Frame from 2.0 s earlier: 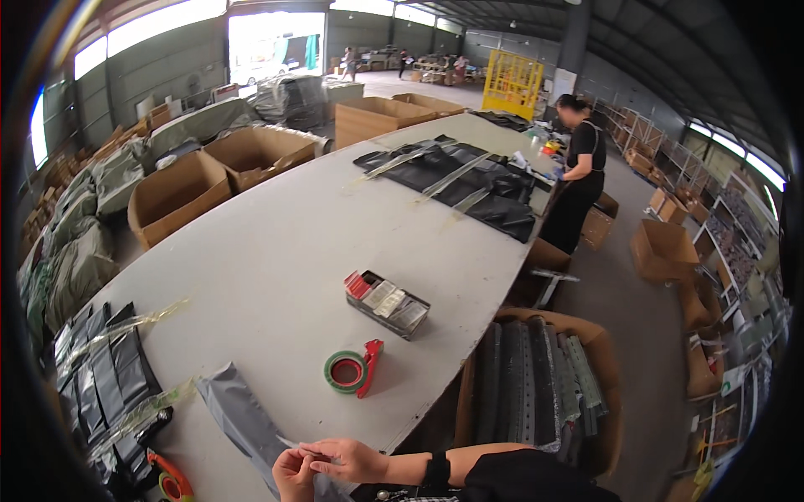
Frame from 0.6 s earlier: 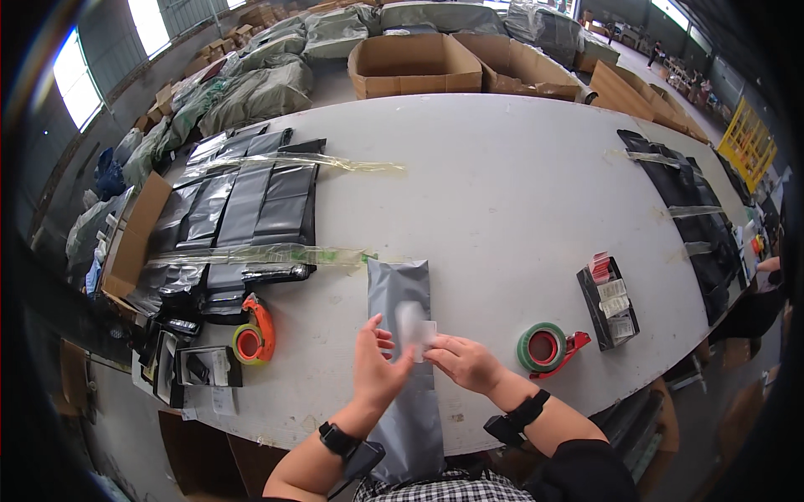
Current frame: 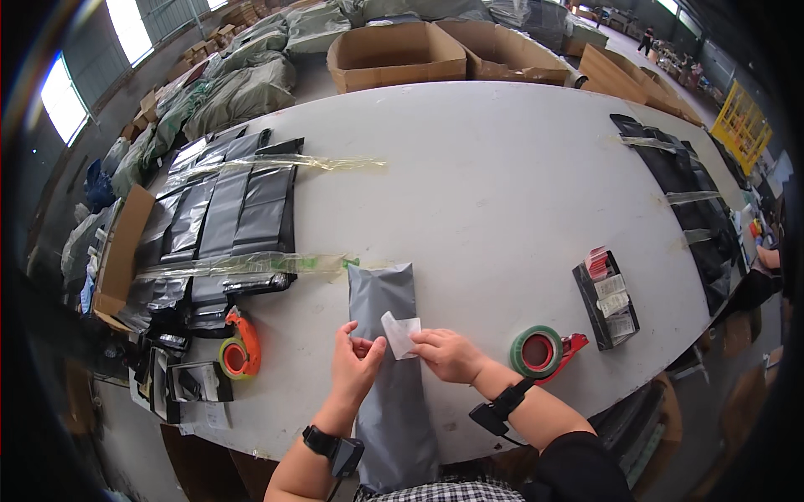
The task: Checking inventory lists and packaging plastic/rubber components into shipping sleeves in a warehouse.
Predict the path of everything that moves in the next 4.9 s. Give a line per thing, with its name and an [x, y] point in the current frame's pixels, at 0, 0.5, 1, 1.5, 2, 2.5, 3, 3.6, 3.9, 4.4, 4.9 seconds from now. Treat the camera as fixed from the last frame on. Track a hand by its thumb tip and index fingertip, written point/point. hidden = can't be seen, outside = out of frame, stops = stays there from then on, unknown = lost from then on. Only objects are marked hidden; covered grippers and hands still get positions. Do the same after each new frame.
long gray plastic shipping sleeve: [392, 383] [393, 367] [379, 346] [385, 382] [385, 393] [394, 401] [398, 407] [395, 432] [395, 432] [395, 432] [399, 397]
white shipping label: [401, 335] [393, 332] [386, 333] [373, 331] [378, 370] [385, 381] [390, 384] [382, 398] [382, 398] [382, 398] [388, 358]
red tape dispenser with green tape: [544, 353] [544, 353] [544, 353] [544, 353] [544, 353] [544, 353] [541, 351] [489, 468] outside outside [460, 465]
left hand: [382, 340]/[356, 323] [392, 351]/[348, 316] [349, 331]/[336, 314] [367, 345]/[359, 321] [387, 387]/[372, 353] [386, 402]/[397, 377] [388, 407]/[391, 372] outside/[433, 472] outside [411, 501]/[410, 501] [410, 464]/[412, 461]
right hand: [424, 359]/[414, 351] [381, 357]/[387, 322] [358, 359]/[358, 322] [373, 347]/[391, 313] [409, 370]/[412, 333] [405, 365]/[378, 370] [526, 380]/[525, 357] [536, 453]/[510, 440] [507, 493]/[486, 476] [506, 496]/[491, 484] [492, 447]/[480, 445]

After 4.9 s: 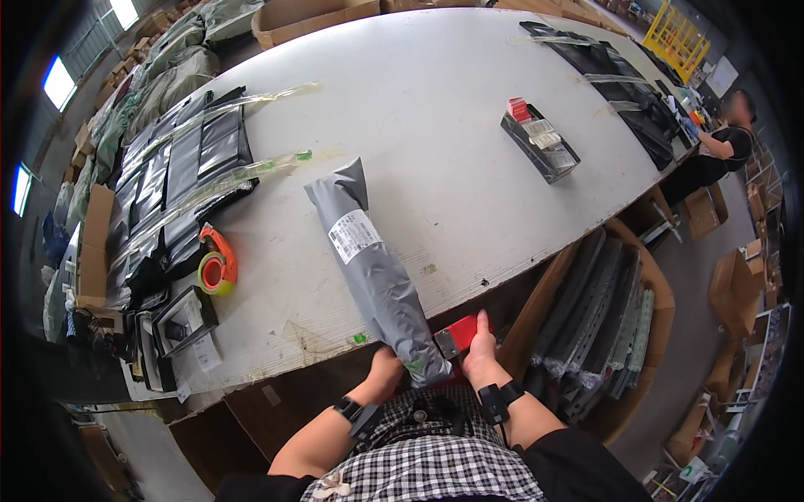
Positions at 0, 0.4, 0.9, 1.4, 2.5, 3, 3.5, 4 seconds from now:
long gray plastic shipping sleeve: [376, 276] [386, 275] [402, 265] [400, 275] [394, 271] [383, 278] [382, 225] outside
white shipping label: [354, 235] [363, 229] [367, 231] [360, 248] [380, 235] [362, 240] [358, 189] outside
red tape dispenser with green tape: [459, 338] [464, 331] [443, 346] [537, 233] [471, 166] stops
left hand: [408, 349]/[410, 349] [365, 355]/[374, 336] [441, 318]/[465, 289] [452, 317]/[472, 291] [423, 365]/[448, 355] [413, 352]/[436, 340] [431, 300]/[449, 295] [414, 178]/[445, 134]
right hand: [483, 310]/[470, 315] [483, 310]/[472, 309] [457, 329]/[441, 328] [513, 259]/[517, 237] [437, 373]/[425, 356] [439, 372]/[423, 355] [446, 347]/[433, 314] outside

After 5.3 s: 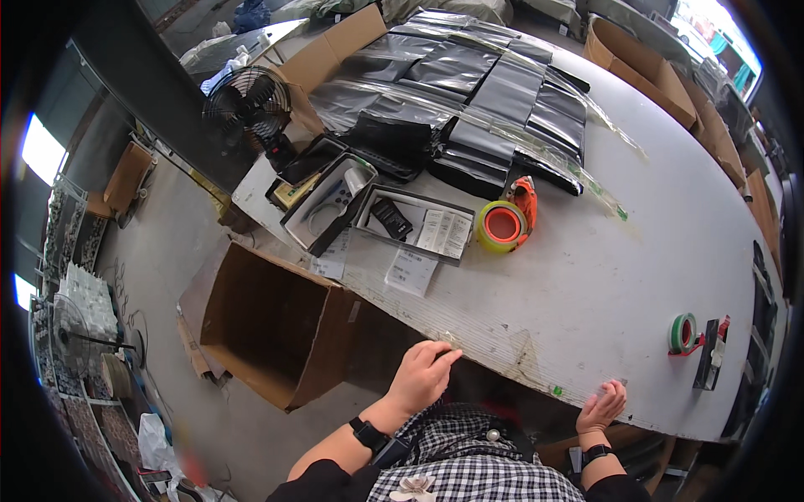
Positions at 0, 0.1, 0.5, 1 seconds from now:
left hand: [448, 369]/[460, 353] [446, 360]/[458, 341] [442, 354]/[451, 348] [435, 372]/[435, 373]

